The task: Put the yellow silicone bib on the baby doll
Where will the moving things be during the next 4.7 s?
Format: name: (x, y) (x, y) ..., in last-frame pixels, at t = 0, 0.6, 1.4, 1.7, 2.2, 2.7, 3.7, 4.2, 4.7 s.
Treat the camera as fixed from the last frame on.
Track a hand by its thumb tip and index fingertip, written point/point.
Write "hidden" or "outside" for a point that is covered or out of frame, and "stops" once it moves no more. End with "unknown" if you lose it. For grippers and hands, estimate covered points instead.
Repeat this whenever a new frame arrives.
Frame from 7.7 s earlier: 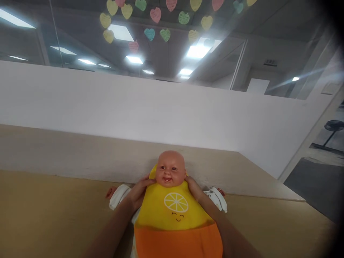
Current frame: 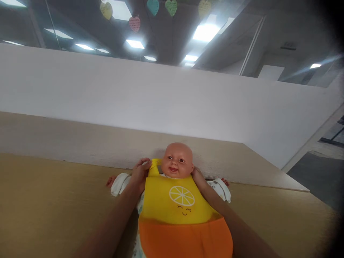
left hand: (154, 163)/(148, 162) (155, 164)/(151, 161) (159, 168)/(161, 168) (161, 175)/(162, 174) (160, 176)/(162, 174) (161, 176)/(159, 174) (160, 173)/(163, 172) (162, 174)/(161, 175) (161, 176)/(157, 177)
right hand: (187, 172)/(187, 170) (186, 171)/(185, 169) (186, 169)/(183, 166) (186, 169)/(183, 163) (185, 168)/(183, 164) (184, 170)/(181, 166) (185, 177)/(178, 168) (184, 176)/(178, 166) (185, 178)/(180, 169)

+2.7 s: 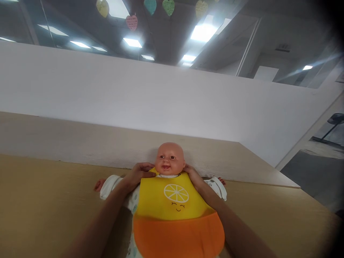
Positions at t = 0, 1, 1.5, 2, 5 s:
left hand: (158, 175)/(156, 173) (157, 172)/(159, 171) (158, 173)/(158, 174) (157, 175)/(154, 176) (154, 166)/(157, 161)
right hand: (180, 169)/(178, 165) (181, 176)/(175, 167) (180, 175)/(174, 164) (182, 176)/(177, 168) (178, 173)/(176, 167)

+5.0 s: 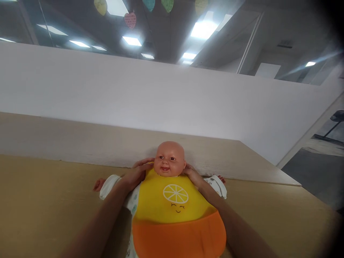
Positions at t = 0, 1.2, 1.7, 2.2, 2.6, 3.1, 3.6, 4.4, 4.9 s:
yellow and orange silicone bib: (177, 211) (175, 211) (174, 211) (173, 209) (171, 208) (174, 207) (172, 205) (171, 203) (168, 191)
left hand: (154, 165)/(157, 160) (154, 163)/(158, 152) (146, 151)/(160, 150) (145, 148)/(157, 148) (147, 152)/(156, 150) (156, 156)/(161, 154) (157, 156)/(166, 161) (157, 167)/(162, 159) (158, 163)/(160, 154)
right hand: (179, 172)/(176, 166) (185, 162)/(177, 157) (185, 162)/(178, 154) unknown

